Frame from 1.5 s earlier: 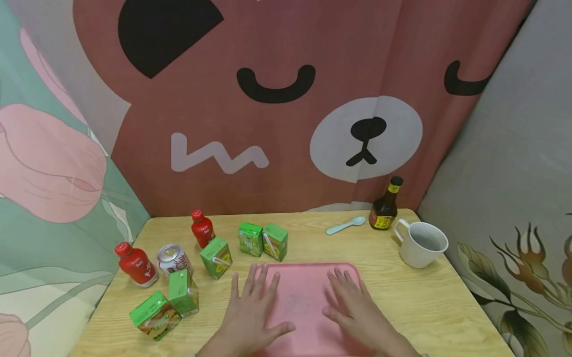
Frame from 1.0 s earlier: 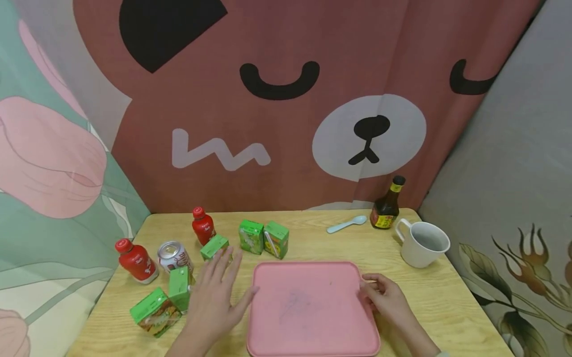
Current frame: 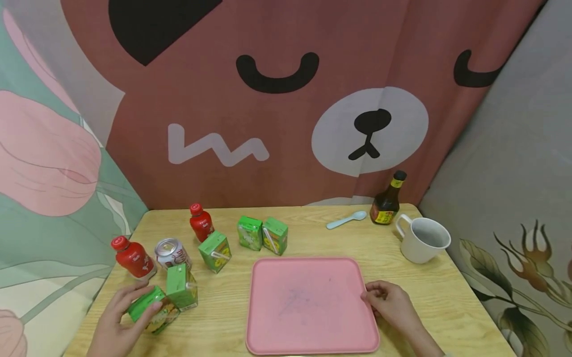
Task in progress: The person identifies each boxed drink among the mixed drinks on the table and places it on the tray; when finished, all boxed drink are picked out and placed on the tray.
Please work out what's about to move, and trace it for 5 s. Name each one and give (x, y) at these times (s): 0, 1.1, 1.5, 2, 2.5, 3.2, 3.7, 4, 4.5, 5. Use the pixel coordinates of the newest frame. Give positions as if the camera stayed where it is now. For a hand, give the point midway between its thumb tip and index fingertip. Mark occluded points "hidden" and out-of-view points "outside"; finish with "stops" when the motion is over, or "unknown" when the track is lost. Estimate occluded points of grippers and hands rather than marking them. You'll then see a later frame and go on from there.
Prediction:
green and orange drink carton: (154, 309) (149, 299) (205, 283) (256, 271) (267, 272) stops
left hand: (160, 297) (156, 299) (214, 285) (263, 275) (275, 274) (276, 270) (277, 270) (275, 268) (236, 258) (189, 274)

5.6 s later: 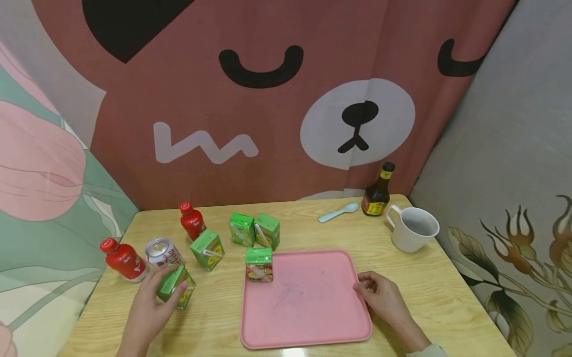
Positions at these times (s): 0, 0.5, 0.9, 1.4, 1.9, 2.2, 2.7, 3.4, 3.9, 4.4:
green drink carton: (177, 286) (177, 286) (179, 287) (200, 277) (246, 271) (264, 265) (279, 257) (291, 253) (293, 254) (295, 262)
left hand: (183, 274) (181, 274) (182, 277) (205, 272) (253, 271) (273, 268) (290, 258) (302, 252) (305, 254) (307, 261)

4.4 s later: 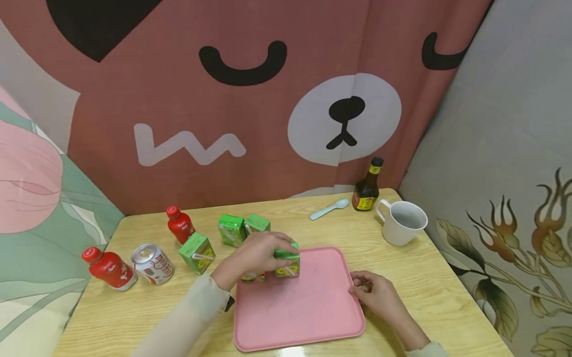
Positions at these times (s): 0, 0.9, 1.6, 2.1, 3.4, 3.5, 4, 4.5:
left hand: (298, 260) (299, 263) (300, 263) (270, 238) (209, 245) stops

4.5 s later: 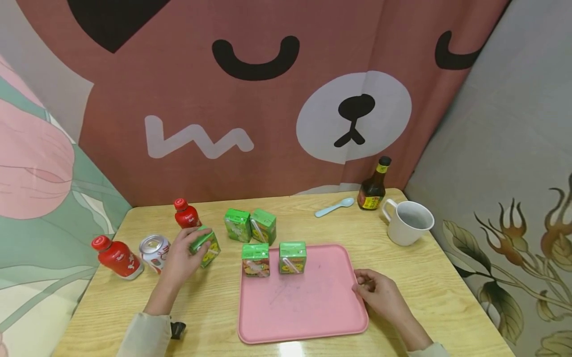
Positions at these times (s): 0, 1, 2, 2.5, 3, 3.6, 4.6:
green drink carton: (206, 248) (214, 232) (273, 230) (309, 235) (325, 242) (326, 247) (328, 256)
left hand: (212, 237) (224, 229) (285, 232) (322, 235) (338, 242) (340, 247) (342, 254)

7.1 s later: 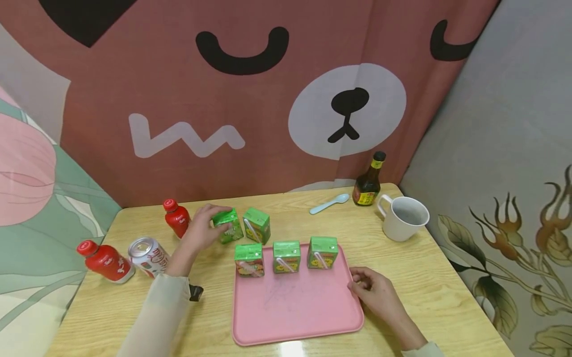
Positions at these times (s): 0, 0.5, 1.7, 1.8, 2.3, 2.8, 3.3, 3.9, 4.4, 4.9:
shiny green drink carton: (229, 225) (230, 225) (213, 227) (211, 230) (214, 248) (232, 274) (245, 287) (248, 295) stops
left hand: (234, 218) (234, 219) (219, 224) (217, 226) (221, 247) (238, 274) (251, 292) (256, 300) (256, 302) (257, 290)

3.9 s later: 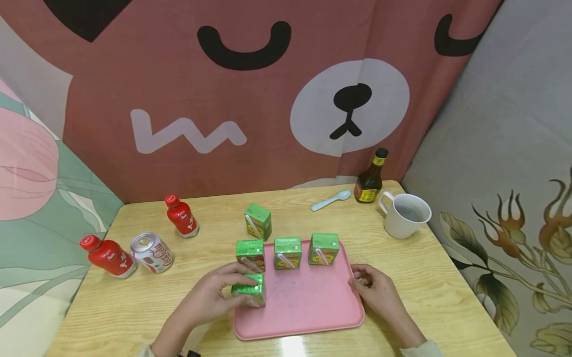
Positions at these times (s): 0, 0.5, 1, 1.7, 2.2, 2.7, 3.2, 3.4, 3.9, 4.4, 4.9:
green drink carton: (258, 222) (258, 222) (258, 222) (258, 222) (259, 224) (254, 222) (254, 223) (254, 223) (248, 219) (247, 212) (281, 257)
left hand: (257, 296) (258, 297) (258, 285) (252, 218) (259, 218) (256, 217) (262, 218) (262, 218) (255, 215) (254, 212) (290, 258)

